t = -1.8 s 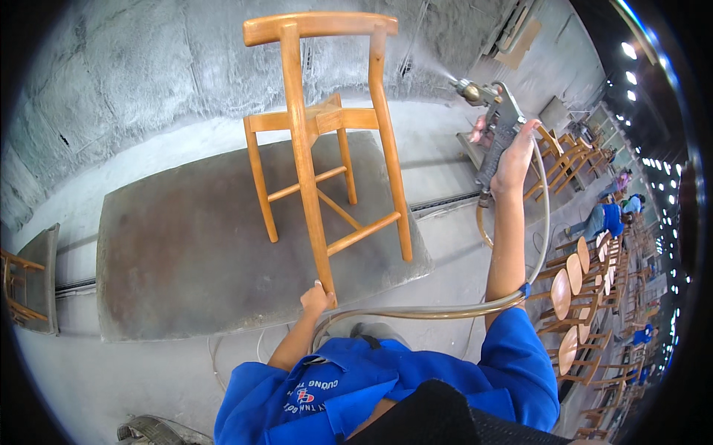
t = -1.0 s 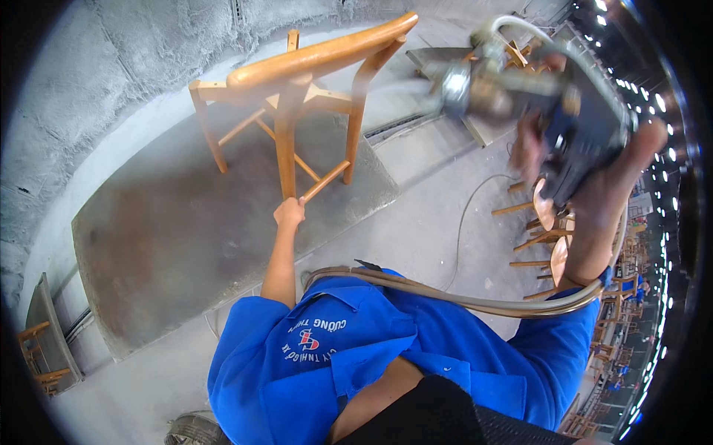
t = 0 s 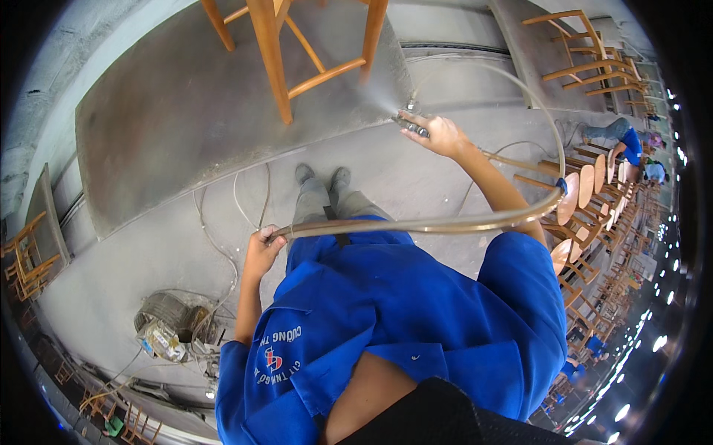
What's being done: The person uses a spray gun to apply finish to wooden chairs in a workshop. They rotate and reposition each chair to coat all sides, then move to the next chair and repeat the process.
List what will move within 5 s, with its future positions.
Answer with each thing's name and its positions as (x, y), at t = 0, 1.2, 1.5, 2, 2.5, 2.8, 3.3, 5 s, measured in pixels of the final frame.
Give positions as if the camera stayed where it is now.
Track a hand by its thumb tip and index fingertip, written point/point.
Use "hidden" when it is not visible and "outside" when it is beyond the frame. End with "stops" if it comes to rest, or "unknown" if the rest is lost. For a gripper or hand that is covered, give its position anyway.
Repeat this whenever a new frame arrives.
wooden chair frame: (295, 28) (295, 28) (295, 28) (295, 28) (230, 31) (202, 60) (229, 33) (229, 33)
metal spray gun: (412, 122) (362, 141) (375, 131) (413, 153) (357, 220) (367, 218) (484, 191) (362, 158)
spray gun hoses: (423, 225) (361, 231) (346, 245) (340, 196) (304, 233) (312, 235) (334, 285) (332, 268)
left hand: (286, 235)/(282, 239) (278, 319)/(283, 326) (265, 275)/(269, 281) (160, 64)/(156, 38) (184, 84)/(181, 39) (311, 53)/outside (303, 101)/(304, 87) (275, 251)/(271, 236)
right hand: (403, 134)/(402, 113) (368, 127)/(360, 134) (378, 122)/(370, 126) (422, 151)/(408, 146) (365, 221)/(352, 216) (374, 221)/(362, 210) (519, 242)/(469, 168) (378, 158)/(349, 162)

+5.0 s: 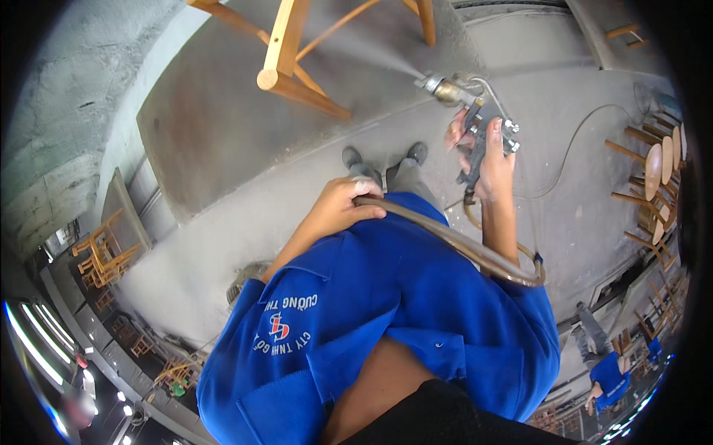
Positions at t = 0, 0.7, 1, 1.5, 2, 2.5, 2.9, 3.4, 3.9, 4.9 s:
metal spray gun: (474, 111) (420, 109) (404, 62) (365, 57) (361, 84) (355, 82) (388, 77) (388, 64) (404, 89) (411, 59)
spray gun hoses: (446, 234) (426, 209) (423, 197) (388, 177) (366, 190) (362, 185) (354, 180) (361, 180) (366, 202) (360, 170)
left hand: (382, 216)/(376, 200) (372, 199)/(363, 186) (355, 191)/(347, 179) (330, 187)/(321, 175) (320, 189)/(310, 177) (325, 185)/(316, 174) (321, 182)/(314, 170) (321, 177)/(317, 164) (322, 180)/(325, 168) (250, 131)/(261, 110)
right hand: (492, 111)/(459, 117) (411, 106)/(411, 120) (397, 65)/(396, 73) (365, 51)/(352, 63) (360, 74)/(352, 82) (360, 72)/(348, 81) (403, 77)/(385, 72) (404, 64)/(381, 60) (407, 88)/(394, 92) (436, 50)/(405, 48)

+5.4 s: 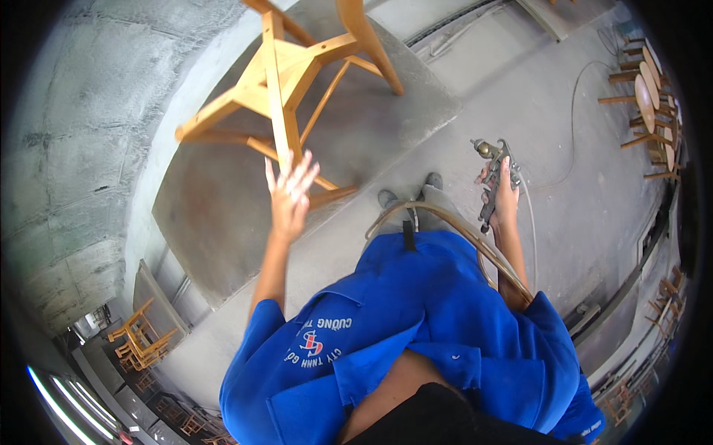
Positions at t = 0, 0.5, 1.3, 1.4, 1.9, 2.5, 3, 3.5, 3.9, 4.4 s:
wooden chair frame: (284, 76) (275, 65) (258, 65) (257, 72) (239, 88) stops
metal spray gun: (496, 169) (520, 140) (494, 153) (494, 155) (490, 126) (431, 161) (395, 177) (398, 145) (354, 129) (314, 118)
spray gun hoses: (457, 225) (474, 229) (473, 169) (476, 169) (483, 203) (471, 254) (427, 268) (419, 273) (394, 267) (364, 257)
left hand: (302, 193)/(315, 163) (364, 48)/(360, 41) (210, 138)/(214, 137) (217, 152)/(219, 151) (237, 164)/(227, 160) (418, 260)/(403, 247) (379, 282)/(367, 274) (358, 268)/(350, 253) (339, 265)/(332, 251) (323, 265)/(308, 243)
right hand: (503, 158)/(487, 165) (547, 134)/(509, 133) (505, 140)/(490, 150) (505, 143)/(492, 153) (480, 125)/(479, 139) (442, 148)/(419, 176) (387, 168)/(390, 184) (386, 152)/(397, 164) (342, 137)/(356, 148) (304, 121)/(317, 131)

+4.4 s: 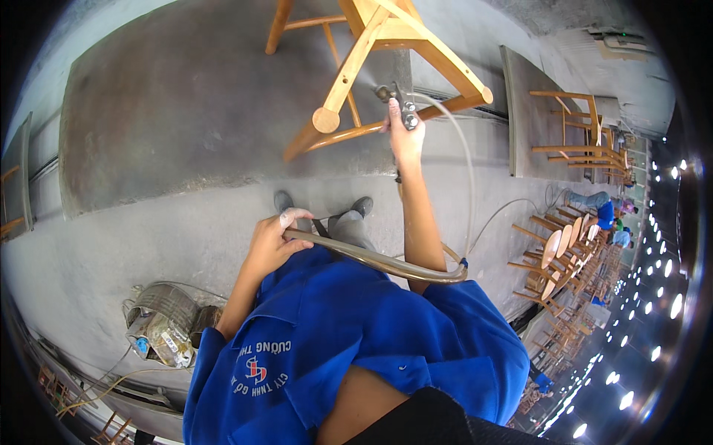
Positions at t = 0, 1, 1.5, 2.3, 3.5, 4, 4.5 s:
metal spray gun: (400, 106) (416, 128) (372, 111) (530, 80) outside hidden hidden
spray gun hoses: (373, 259) (370, 239) (382, 234) (435, 266) (465, 296) (483, 311) (514, 256)
left hand: (315, 246)/(310, 214) (364, 242)/(358, 196) (370, 235)/(360, 207) (373, 228)/(385, 201) (366, 233)/(381, 200) (362, 223)/(378, 199) (391, 233)/(402, 215)
right hand: (392, 99)/(387, 115) (440, 131)/(419, 118) (403, 105)/(374, 102) (498, 81)/(503, 72) outside unknown

